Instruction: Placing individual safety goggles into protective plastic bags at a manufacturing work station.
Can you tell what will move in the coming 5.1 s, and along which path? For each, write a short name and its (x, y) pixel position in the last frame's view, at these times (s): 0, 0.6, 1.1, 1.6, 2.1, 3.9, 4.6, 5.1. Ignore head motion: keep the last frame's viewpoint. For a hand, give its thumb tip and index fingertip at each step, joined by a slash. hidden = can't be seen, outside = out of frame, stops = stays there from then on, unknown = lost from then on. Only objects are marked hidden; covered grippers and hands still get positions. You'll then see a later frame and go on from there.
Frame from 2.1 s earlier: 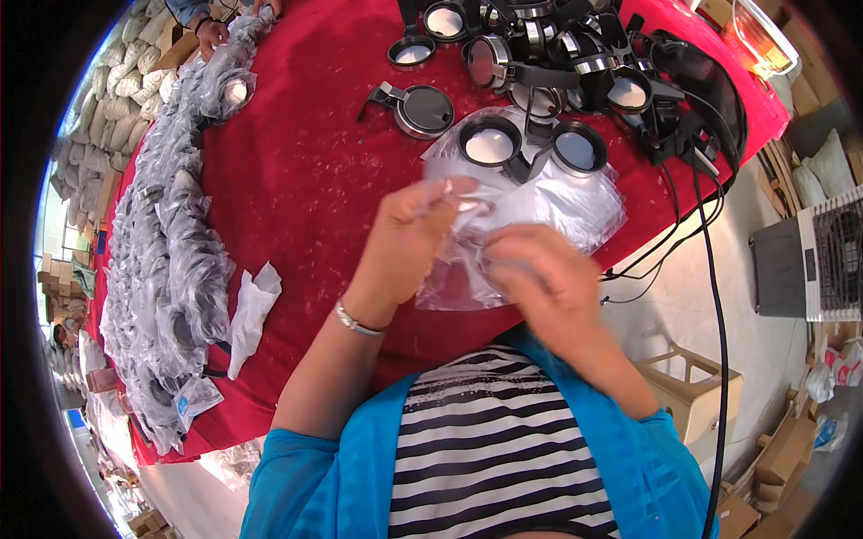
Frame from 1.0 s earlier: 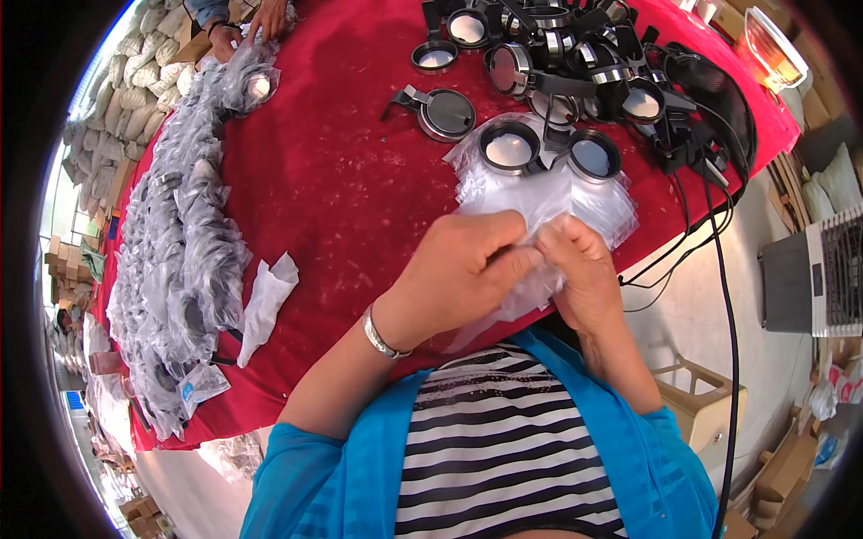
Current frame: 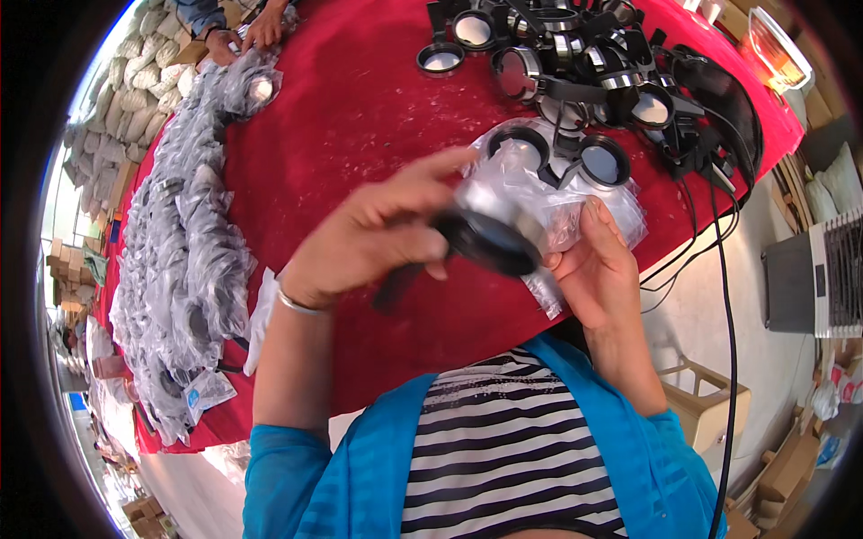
round black and steel goggle piece with handle: (489, 239) (531, 302) (504, 218) (502, 206) (507, 228) (228, 142) stops
clear plastic bag: (519, 195) (533, 229) (504, 225) (490, 227) (505, 220) (237, 138) stops
round black and steel goggle piece with handle: (440, 59) (440, 59) (440, 59) (440, 59) (440, 59) (410, 106) (393, 133) (393, 133)
clear plastic bag: hidden hidden hidden hidden hidden (545, 227) (509, 257) (469, 235)
left hand: (445, 247)/(473, 209) (491, 281)/(518, 255) (461, 222)/(466, 200) (456, 211)/(465, 195) (479, 247)/(468, 191) (439, 136)/(436, 130) (512, 245)/(517, 233) (391, 179)/(407, 178)
right hand: (597, 208)/(578, 200) (575, 230)/(557, 224) (495, 286)/(492, 276) (565, 236)/(579, 203) (526, 244)/(530, 227) (540, 257)/(548, 220) (521, 257)/(524, 249) (533, 224)/(537, 184)

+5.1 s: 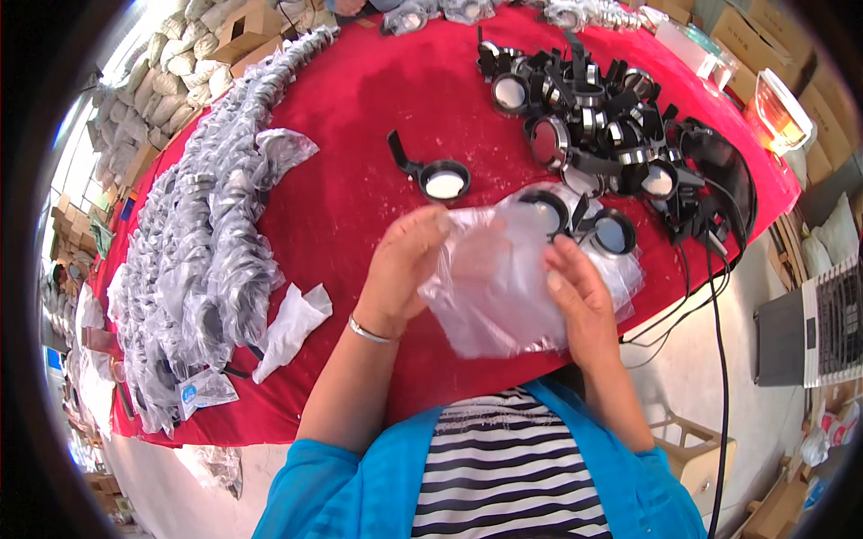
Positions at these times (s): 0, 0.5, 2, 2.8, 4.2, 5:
round black and steel goggle piece with handle: (444, 181) (444, 181) (438, 178) (458, 217) (522, 249) (568, 307)
clear plastic bag: (496, 280) (534, 272) (535, 261) (534, 284) (501, 262) (536, 298)
left hand: (442, 222)/(456, 224) (476, 234)/(466, 237) (414, 192)/(419, 172) (434, 241)/(440, 199) (479, 274)/(482, 255) (399, 242)/(405, 220)
right hand: (553, 277)/(558, 242) (570, 281)/(569, 273) (585, 287)/(583, 282) (595, 285)/(590, 283) (569, 313)/(569, 297) (577, 308)/(577, 283)

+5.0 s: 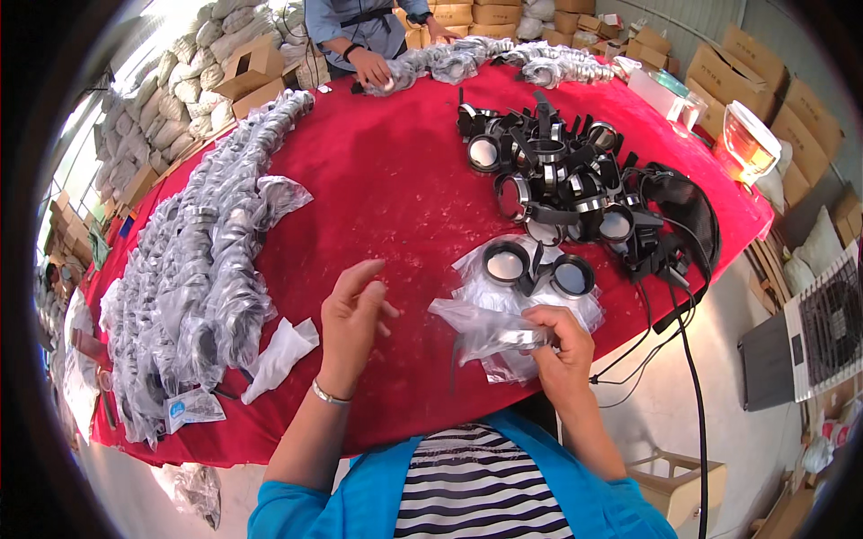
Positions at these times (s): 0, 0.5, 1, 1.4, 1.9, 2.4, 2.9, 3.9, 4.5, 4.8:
round black and steel goggle piece with handle: (519, 337) (455, 313) (283, 202) stops
clear plastic bag: (492, 331) (461, 314) (287, 209) stops
clear plastic bag: hidden hidden hidden (515, 321) (518, 314) (459, 322) (477, 314) (492, 359) (494, 325) (489, 352)
left hand: (380, 284)/(385, 267) (425, 330)/(420, 306) (275, 220)/(269, 219) (351, 202)/(340, 177) (477, 292)/(484, 303) (420, 280)/(444, 267) (437, 287)/(455, 273) (495, 340)/(483, 341) (483, 312)/(468, 322) (497, 338)/(489, 335)
right hand: (534, 343)/(532, 320) (508, 340)/(509, 315) (522, 336)/(518, 333) (517, 345)/(524, 316) (542, 328)/(541, 328) (532, 319)/(520, 308) (528, 319)/(516, 314) (511, 324)/(506, 326) (514, 328)/(505, 337) (505, 332)/(499, 334)

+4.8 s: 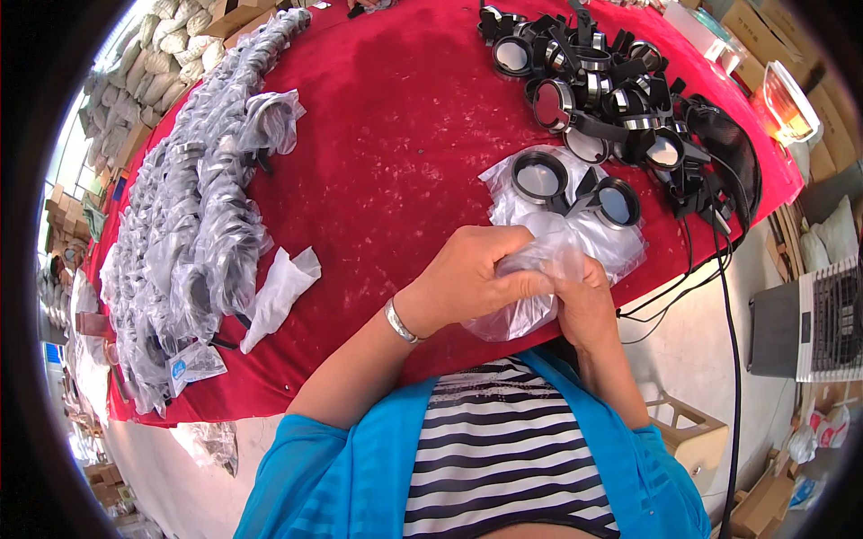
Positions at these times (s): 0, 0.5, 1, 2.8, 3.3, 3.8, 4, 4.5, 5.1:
round black and steel goggle piece with handle: (552, 104) (552, 104) (559, 94) (464, 202) (476, 219) (538, 242) (535, 240) (504, 213) (562, 260)
clear plastic bag: (526, 283) (556, 263) (563, 251) (554, 254) (566, 261) (551, 230) (540, 251) (495, 234) (522, 259)
left hand: (537, 267)/(526, 262) (512, 252)/(511, 250) (585, 144)/(592, 120) (439, 228)/(433, 213) (450, 234)/(451, 217) (507, 254)/(510, 238) (498, 246)/(500, 222) (477, 224)/(483, 218) (425, 212)/(437, 196)
right hand: (546, 260)/(537, 261) (600, 239)/(591, 234) (606, 260)/(598, 260) (579, 274)/(573, 276) (603, 260)/(593, 263) (593, 268)/(584, 263) (525, 315)/(524, 308) (550, 286)/(544, 266) (562, 262)/(563, 252)

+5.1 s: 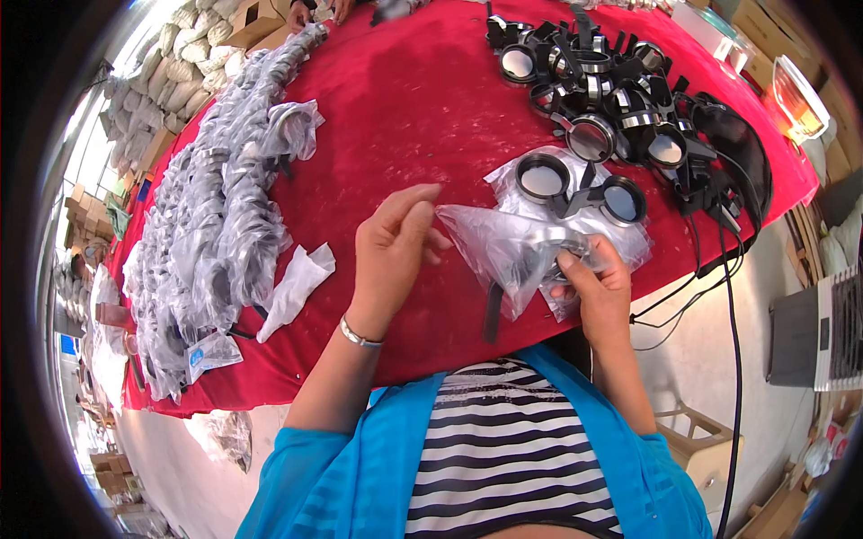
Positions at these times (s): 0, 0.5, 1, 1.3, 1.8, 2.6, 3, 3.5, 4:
round black and steel goggle piece with handle: (556, 252) (524, 242) (303, 130) (296, 123) stops
clear plastic bag: (515, 251) (521, 243) (305, 131) (298, 123) (296, 131) stops
clear plastic bag: hidden hidden hidden hidden (563, 241) (558, 257) (550, 261) (546, 249) (532, 269)
left hand: (427, 210)/(440, 195) (496, 254)/(494, 231) (301, 144)/(290, 143) (286, 140)/(285, 141) (472, 143)/(466, 124) (495, 198)/(511, 226) (481, 192)/(500, 215) (498, 207)/(516, 224) (526, 242)/(543, 248)
right hand: (561, 258)/(563, 248) (546, 273)/(554, 243) (570, 265)/(565, 257) (594, 261)/(593, 256) (565, 260)/(572, 248) (570, 252)/(578, 254) (560, 249)/(565, 245) (567, 245)/(570, 247) (533, 266)/(535, 257)

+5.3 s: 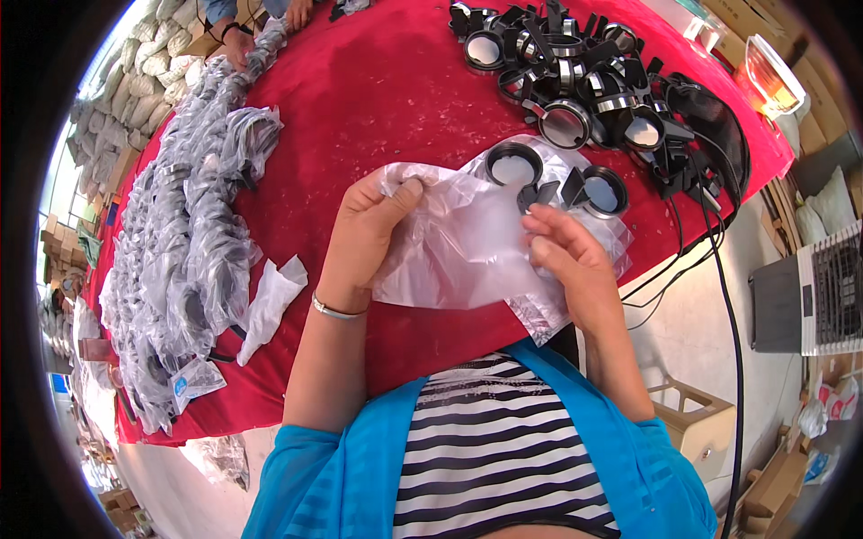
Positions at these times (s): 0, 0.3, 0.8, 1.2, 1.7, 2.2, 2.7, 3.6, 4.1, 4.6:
round black and steel goggle piece with handle: (564, 124) (564, 124) (564, 124) (564, 124) (564, 124) (568, 127) (563, 122) (392, 186) (510, 268) (475, 235)
clear plastic bag: (458, 243) (469, 244) (493, 315) (503, 261) (532, 245) (530, 297) (516, 307) (511, 261) (529, 237) (497, 227)
left hand: (418, 183)/(435, 184) (424, 185)/(430, 178) (528, 289)/(501, 278) (478, 238)/(466, 241) (480, 235)/(490, 225) (552, 122)/(568, 101) (536, 129)/(543, 113) (380, 225)/(374, 190) (448, 262)/(471, 243) (440, 251)/(448, 209)
right hand: (538, 241)/(535, 209) (534, 254)/(531, 252) (514, 250)/(511, 272) (552, 236)/(555, 243) (602, 248)/(601, 243) (590, 310)/(585, 299) (573, 314)/(568, 306) (569, 256)/(563, 250) (560, 240)/(554, 226) (540, 248)/(543, 235)

